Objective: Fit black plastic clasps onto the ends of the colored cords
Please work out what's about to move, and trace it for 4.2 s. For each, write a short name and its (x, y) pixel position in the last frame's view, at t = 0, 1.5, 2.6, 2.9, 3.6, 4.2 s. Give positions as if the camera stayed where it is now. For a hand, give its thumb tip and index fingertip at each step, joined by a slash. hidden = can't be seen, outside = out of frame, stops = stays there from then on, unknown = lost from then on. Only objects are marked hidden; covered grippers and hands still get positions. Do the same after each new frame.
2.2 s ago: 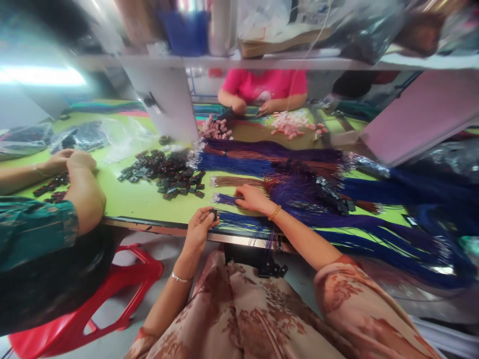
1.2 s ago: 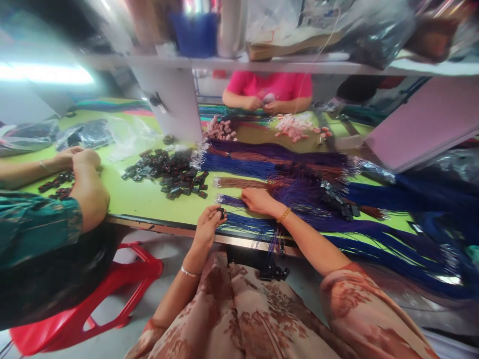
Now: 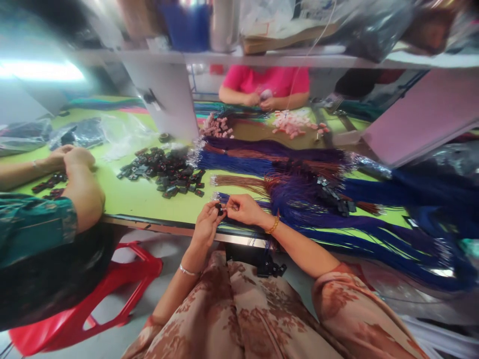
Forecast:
purple cord: (227, 206) (243, 208) (242, 208) (242, 208) hidden hidden
brown cord: hidden (237, 178) (221, 171) (220, 181) (229, 204) hidden
right hand: (228, 211)/(231, 212) (239, 182)/(239, 184) (222, 174)/(223, 176) (223, 184)/(223, 186) (229, 207)/(231, 208) (227, 208)/(228, 209)

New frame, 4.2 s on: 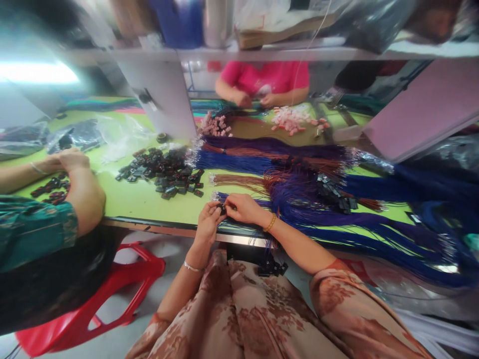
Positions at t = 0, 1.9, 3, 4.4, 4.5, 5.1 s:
black plastic clasp: hidden hidden (182, 210) (205, 210) stops
blue cord: hidden hidden (214, 202) (210, 210) (210, 210) (231, 217)
right hand: (226, 208)/(226, 209) (229, 212)/(228, 213) (216, 207)/(217, 208) (212, 213)/(214, 216) (212, 213)/(214, 217) (236, 199)/(236, 198)

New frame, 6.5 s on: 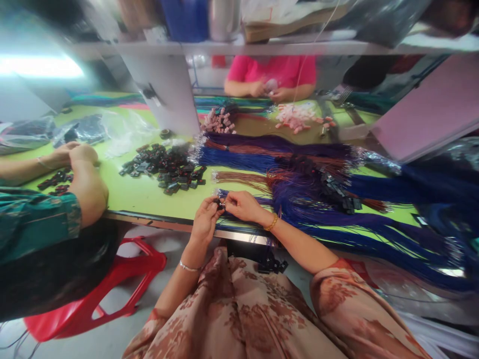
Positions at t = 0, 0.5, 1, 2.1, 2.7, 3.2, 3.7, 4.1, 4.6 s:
purple cord: (226, 201) (226, 204) (228, 200) (242, 202) hidden hidden hidden hidden hidden
brown cord: hidden hidden hidden (233, 172) (230, 194) (230, 197) (230, 199) hidden hidden
right hand: (227, 205)/(230, 208) (226, 206)/(229, 210) (227, 200)/(229, 204) (235, 174)/(234, 176) (229, 198)/(231, 200) (228, 201)/(232, 203) (230, 203)/(230, 205) (230, 205)/(229, 201) (314, 175)/(321, 171)

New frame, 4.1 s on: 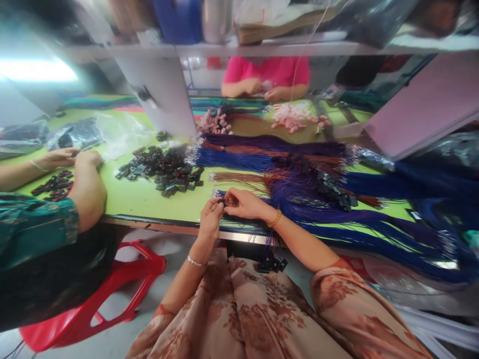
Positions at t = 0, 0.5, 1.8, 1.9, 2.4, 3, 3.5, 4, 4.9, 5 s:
black plastic clasp: hidden hidden (189, 193) (189, 196) (202, 204) (207, 205) (210, 206) (206, 208) (210, 206) (211, 206)
blue cord: hidden hidden hidden hidden (212, 202) (213, 205) (214, 206) (231, 214) stops
left hand: (225, 203)/(221, 200) (222, 202)/(222, 200) (186, 192)/(186, 189) (186, 194)/(185, 192) (200, 203)/(199, 198) (206, 206)/(203, 199) (210, 207)/(205, 201) (207, 209)/(204, 203) (210, 207)/(209, 202) (212, 207)/(210, 202)
right hand: (229, 206)/(227, 202) (310, 174)/(317, 170) (221, 205)/(220, 207) (217, 204)/(216, 206) (213, 204)/(214, 206) (214, 206)/(216, 208) (214, 208)/(216, 212) (235, 195)/(236, 195) (237, 190)/(236, 191) (232, 191)/(231, 193)

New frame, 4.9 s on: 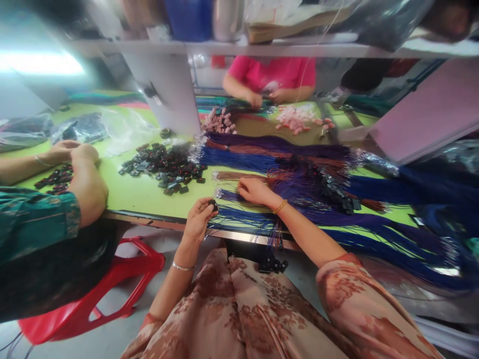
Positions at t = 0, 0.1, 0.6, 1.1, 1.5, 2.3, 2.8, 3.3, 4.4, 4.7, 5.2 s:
black plastic clasp: (213, 204) (215, 204) (220, 201) (221, 202) (223, 203) (224, 202) (224, 202) (224, 203) (225, 204) (226, 204) (227, 200)
purple cord: (239, 190) (233, 188) (228, 196) (228, 199) (228, 201) (246, 204) (245, 203) hidden hidden hidden hidden
brown cord: hidden hidden hidden hidden hidden hidden (239, 173) (220, 172) (230, 200) hidden hidden
left hand: (214, 206)/(212, 200) (215, 205)/(213, 200) (218, 202)/(217, 197) (220, 202)/(218, 196) (223, 204)/(219, 198) (225, 202)/(222, 197) (225, 202)/(222, 198) (224, 203)/(221, 198) (225, 202)/(223, 198) (226, 203)/(223, 198) (226, 201)/(222, 194)
right hand: (241, 189)/(239, 191) (235, 190)/(234, 192) (227, 201)/(227, 202) (228, 203)/(227, 204) (229, 205)/(228, 207) (239, 183)/(238, 182) (240, 174)/(241, 176) (222, 174)/(221, 176) (229, 203)/(229, 203) (230, 203)/(229, 204) (231, 206)/(229, 198)

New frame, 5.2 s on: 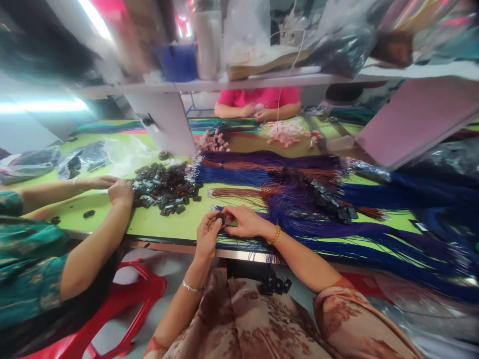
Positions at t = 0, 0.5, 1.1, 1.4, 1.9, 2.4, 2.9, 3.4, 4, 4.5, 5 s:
black plastic clasp: (222, 218) (319, 177) hidden hidden hidden hidden hidden hidden hidden hidden hidden
black plastic clasp: hidden hidden hidden hidden hidden (188, 219) (196, 223) (212, 228) (215, 228) (218, 232) (213, 227)
blue cord: hidden hidden hidden hidden hidden hidden (221, 225) (220, 225) (221, 227) (221, 232) (237, 234)
left hand: (221, 220)/(217, 212) (240, 249)/(235, 229) (237, 249)/(230, 231) (227, 241)/(223, 232) (183, 215)/(184, 209) (187, 219)/(184, 213) (195, 222)/(194, 216) (210, 225)/(211, 218) (215, 226)/(215, 220) stops
right hand: (226, 225)/(224, 216) (306, 181)/(316, 169) (235, 222)/(238, 210) (232, 219)/(231, 215) (231, 221)/(231, 220) (221, 237)/(222, 234) (222, 228)/(222, 229) (222, 230)/(223, 231) (222, 232)/(224, 232) (222, 232)/(222, 235) (235, 214)/(236, 215)

